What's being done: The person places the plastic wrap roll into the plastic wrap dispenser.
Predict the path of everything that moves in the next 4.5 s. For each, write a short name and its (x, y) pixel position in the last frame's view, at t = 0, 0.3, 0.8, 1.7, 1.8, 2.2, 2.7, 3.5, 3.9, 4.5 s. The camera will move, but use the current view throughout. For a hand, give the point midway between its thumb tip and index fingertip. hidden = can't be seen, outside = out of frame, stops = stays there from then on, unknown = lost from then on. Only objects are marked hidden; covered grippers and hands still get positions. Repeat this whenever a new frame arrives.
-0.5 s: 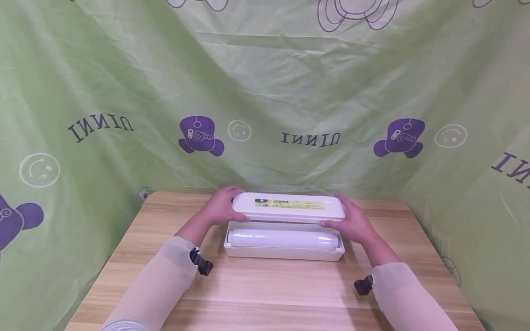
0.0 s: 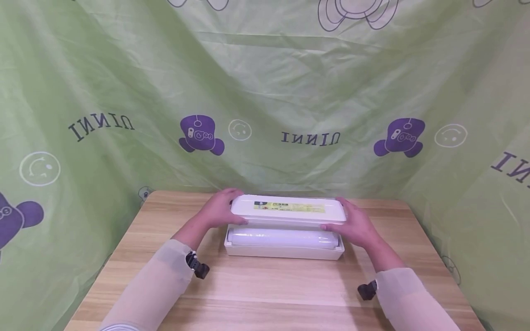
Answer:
white dispenser lid with yellow label: (288, 209) (287, 210) (287, 214) (287, 221) (287, 222) (287, 224) (286, 226) stops
left hand: (244, 208) (243, 209) (243, 213) (241, 220) (242, 220) (241, 223) (240, 225) (240, 229) stops
right hand: (332, 211) (331, 213) (332, 219) (333, 226) (333, 226) (333, 228) (332, 230) unknown

